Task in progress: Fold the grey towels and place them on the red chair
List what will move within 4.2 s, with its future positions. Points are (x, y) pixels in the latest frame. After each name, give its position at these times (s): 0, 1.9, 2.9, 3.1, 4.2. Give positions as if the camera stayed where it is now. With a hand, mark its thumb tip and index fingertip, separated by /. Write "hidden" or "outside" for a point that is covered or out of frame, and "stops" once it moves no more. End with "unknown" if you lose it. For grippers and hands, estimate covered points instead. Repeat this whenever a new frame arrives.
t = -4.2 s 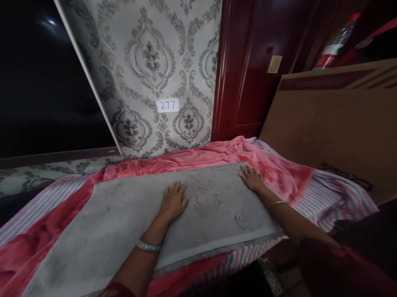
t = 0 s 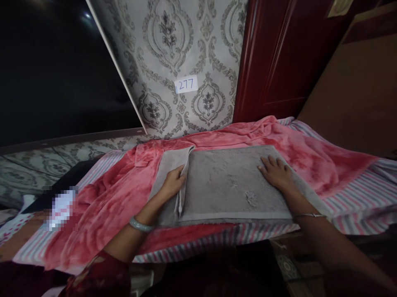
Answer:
left hand: (184, 177)/(193, 167) (201, 154)/(204, 153) (203, 148)/(203, 145) (209, 155)/(205, 150) (210, 220)/(213, 199)

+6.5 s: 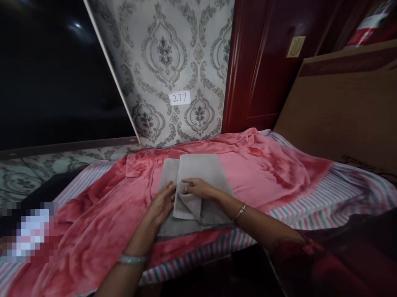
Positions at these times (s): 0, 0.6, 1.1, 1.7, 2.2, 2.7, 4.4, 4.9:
grey towel: (195, 191) (198, 191) (199, 191) (197, 192) (195, 191) (196, 193) (161, 231) (165, 240)
left hand: (175, 184)/(174, 180) (184, 195)/(190, 185) (188, 183)/(188, 173) (175, 191)/(178, 178) (173, 191)/(174, 178) (169, 197)/(173, 186) (121, 242)/(121, 237) (114, 246)/(116, 242)
right hand: (184, 189)/(178, 179) (233, 173)/(231, 171) (233, 174)/(230, 172) (233, 175)/(230, 173) (232, 174)/(230, 173) (233, 174)/(230, 173) (215, 179)/(214, 173) (185, 192)/(183, 188)

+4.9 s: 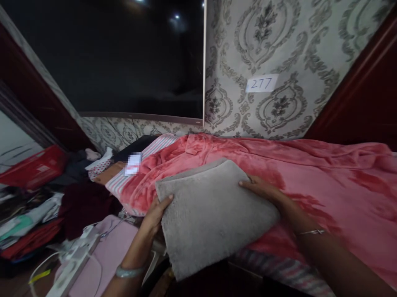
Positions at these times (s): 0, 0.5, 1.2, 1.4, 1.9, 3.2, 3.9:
grey towel: (211, 213) (248, 193) stops
left hand: (176, 195)/(174, 192) (200, 155)/(200, 155) (231, 159)/(233, 150) (245, 173)/(244, 163) (243, 174)/(240, 164) (209, 162)/(213, 156) (210, 161)/(213, 157)
right hand: (238, 183)/(233, 178) (291, 178)/(284, 174) (273, 175)/(272, 161) (247, 177)/(243, 165) (260, 175)/(264, 167) (214, 174)/(213, 163) (282, 183)/(288, 173)

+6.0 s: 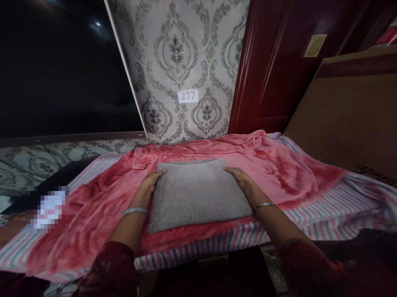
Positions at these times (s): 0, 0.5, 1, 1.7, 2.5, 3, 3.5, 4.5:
grey towel: (195, 193) (196, 152) (197, 190) stops
left hand: (168, 171)/(166, 173) (159, 144)/(156, 139) (149, 206)/(157, 207) (182, 176)/(180, 169) (182, 175)/(180, 168) (182, 175)/(180, 168) (182, 175)/(181, 168) (159, 201)/(159, 190)
right hand: (221, 169)/(221, 171) (234, 141)/(232, 137) (246, 194)/(237, 194) (192, 177)/(192, 169) (219, 170)/(222, 164) (190, 204)/(192, 187) (226, 201)/(225, 186) (187, 216)/(186, 196)

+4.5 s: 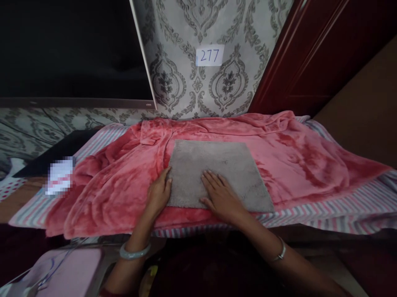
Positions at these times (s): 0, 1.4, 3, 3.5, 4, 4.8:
grey towel: (214, 175) (214, 175) (210, 172) (215, 172) (214, 170) (202, 183)
left hand: (169, 179)/(169, 168) (167, 177)/(168, 167) (172, 175)/(164, 166) (167, 184)/(170, 176) (191, 182)/(184, 171) (182, 201)/(180, 190)
right hand: (199, 197)/(199, 176) (233, 158)/(235, 149) (258, 169)/(252, 163) (250, 171)/(249, 160) (250, 170)/(248, 153) (208, 150)/(208, 143)

